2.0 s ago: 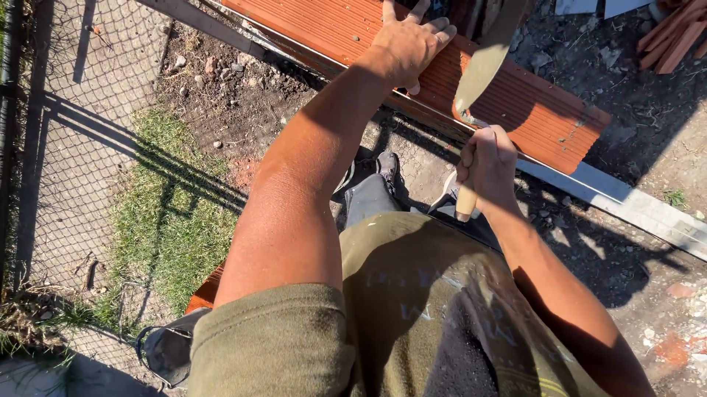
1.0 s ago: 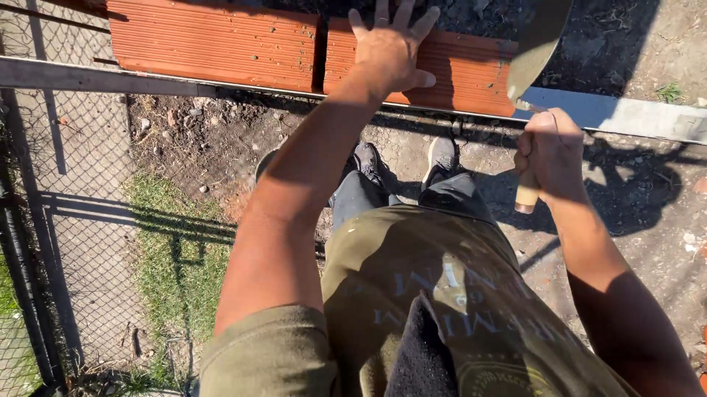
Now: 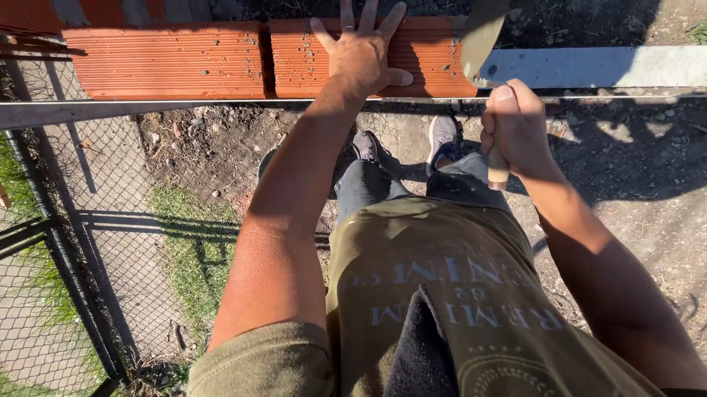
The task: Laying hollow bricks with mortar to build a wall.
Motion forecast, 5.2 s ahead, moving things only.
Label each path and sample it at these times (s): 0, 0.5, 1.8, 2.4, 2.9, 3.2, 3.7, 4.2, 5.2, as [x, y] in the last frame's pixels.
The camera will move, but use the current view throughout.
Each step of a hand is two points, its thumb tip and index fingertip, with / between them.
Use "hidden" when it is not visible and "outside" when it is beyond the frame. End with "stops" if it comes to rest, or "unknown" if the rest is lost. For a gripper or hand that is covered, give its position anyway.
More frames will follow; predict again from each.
steel trowel with wooden handle: [478, 50] [464, 47] [278, 35] [339, 18] [365, 172] [334, 136] [364, 120] [422, 116] [464, 180]
left hand: [411, 78]/[400, 2] [412, 78]/[399, 3] [345, 35]/[367, 0] [412, 54]/[403, 28] [353, 261]/[338, 245] [375, 343]/[361, 334] [332, 313]/[322, 305] [340, 287]/[330, 278] unknown
right hand: [502, 87]/[498, 108] [489, 89]/[484, 109] [329, 64]/[331, 87] [386, 77]/[382, 82] [413, 175]/[427, 182] [363, 142]/[367, 138] [401, 128]/[403, 127] [456, 142]/[463, 136] [497, 204]/[510, 205]

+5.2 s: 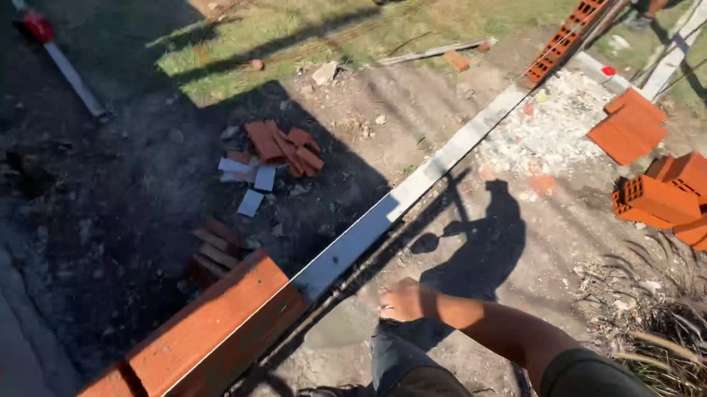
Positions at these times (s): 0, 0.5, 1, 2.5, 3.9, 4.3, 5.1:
steel trowel with wooden handle: [348, 322] [502, 311] [380, 270] [309, 294] outside [342, 303] [298, 296]
right hand: [380, 315]/[391, 307] [515, 330]/[525, 347] [420, 276]/[423, 276] [322, 275]/[338, 270] outside [362, 307]/[369, 317] [323, 301]/[331, 309]

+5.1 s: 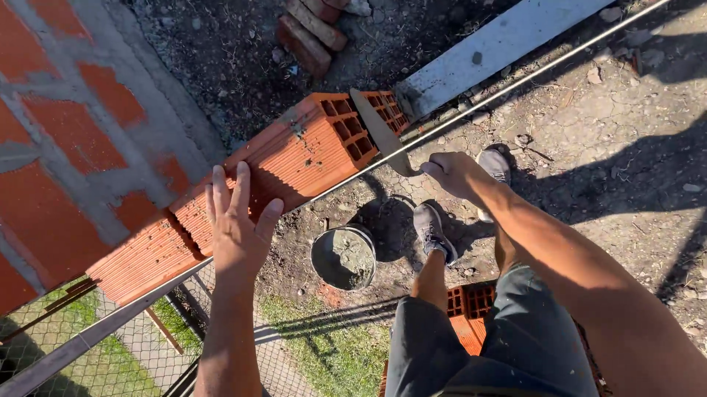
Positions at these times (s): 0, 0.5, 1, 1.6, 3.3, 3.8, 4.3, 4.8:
steel trowel with wooden handle: [391, 146] [417, 159] [444, 142] [635, 119] [462, 10] [378, 24] [383, 39] [371, 69]
left hand: [280, 200]/[243, 162] [282, 198]/[242, 163] [278, 205]/[240, 167] [275, 203]/[235, 168] [303, 193]/[256, 152] [307, 196]/[252, 156] [288, 181]/[251, 155] [289, 186]/[255, 158]
right hand: [425, 164]/[435, 172] [447, 180]/[456, 192] [475, 165]/[476, 175] [659, 157]/[660, 182] outside outside outside [374, 17]/[391, 5]

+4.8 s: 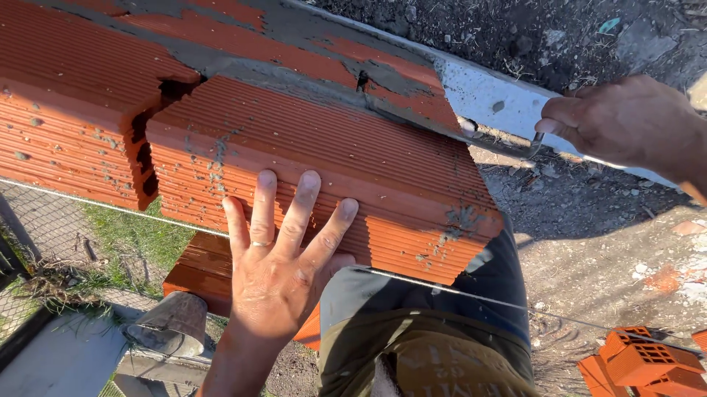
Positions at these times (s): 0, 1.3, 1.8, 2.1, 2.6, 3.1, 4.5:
steel trowel with wooden handle: [481, 140] [471, 116] [463, 80] [423, 90] [442, 114] [420, 89] [378, 113]
left hand: [361, 260]/[351, 205] [343, 241]/[353, 203] [358, 251]/[354, 212] [345, 254]/[356, 215] [358, 257]/[356, 217] [364, 255]/[358, 217] [344, 239]/[345, 206]
right hand: [544, 129]/[556, 120] [542, 92]/[534, 112] [515, 72]/[529, 81] [483, 72]/[498, 74] [498, 94]/[505, 93] [470, 71]/[494, 81] [439, 84]/[458, 87]

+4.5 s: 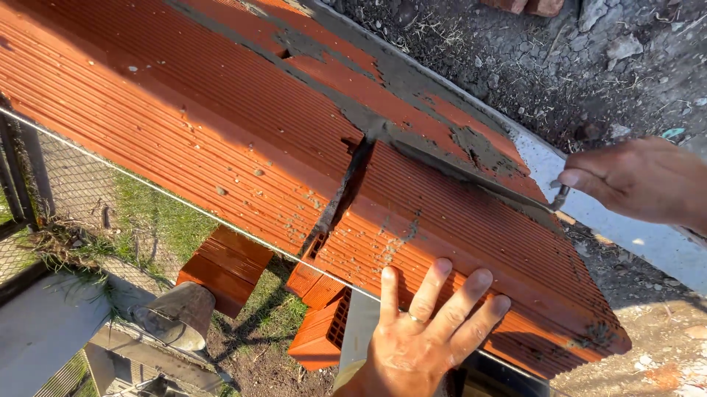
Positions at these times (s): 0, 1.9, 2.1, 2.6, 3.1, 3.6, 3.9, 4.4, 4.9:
steel trowel with wooden handle: [486, 185] [485, 307] [290, 204] [226, 353] [548, 396] [499, 163] [463, 119] [431, 152] outside
left hand: [488, 322]/[504, 296] [346, 351]/[343, 337] [337, 384]/[339, 372] [292, 368]/[285, 345] [527, 387]/[514, 371] [550, 351]/[563, 318] [542, 341]/[554, 313] [539, 353]/[552, 326] [521, 361]/[535, 328]
right hand: [565, 181]/[573, 183] [444, 309]/[454, 299] [316, 223]/[333, 226] outside outside [549, 263]/[602, 249] [546, 187]/[583, 152] [531, 199]/[549, 159] outside

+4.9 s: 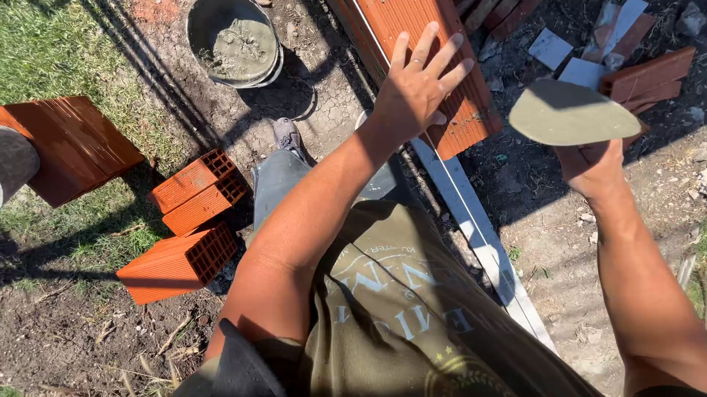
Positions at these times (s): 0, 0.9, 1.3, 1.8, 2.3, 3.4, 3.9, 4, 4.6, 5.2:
steel trowel with wooden handle: [574, 116] [503, 123] outside outside outside outside outside outside outside outside
left hand: [448, 101]/[469, 62] [435, 117]/[456, 48] [438, 116]/[461, 48] [434, 115]/[459, 47] [440, 106]/[460, 48] [457, 6]/outside [457, 11]/outside [458, 7]/outside outside [288, 96]/[280, 68]
right hand: [556, 125]/[558, 116] [545, 115]/[565, 122] outside outside outside outside outside outside outside outside

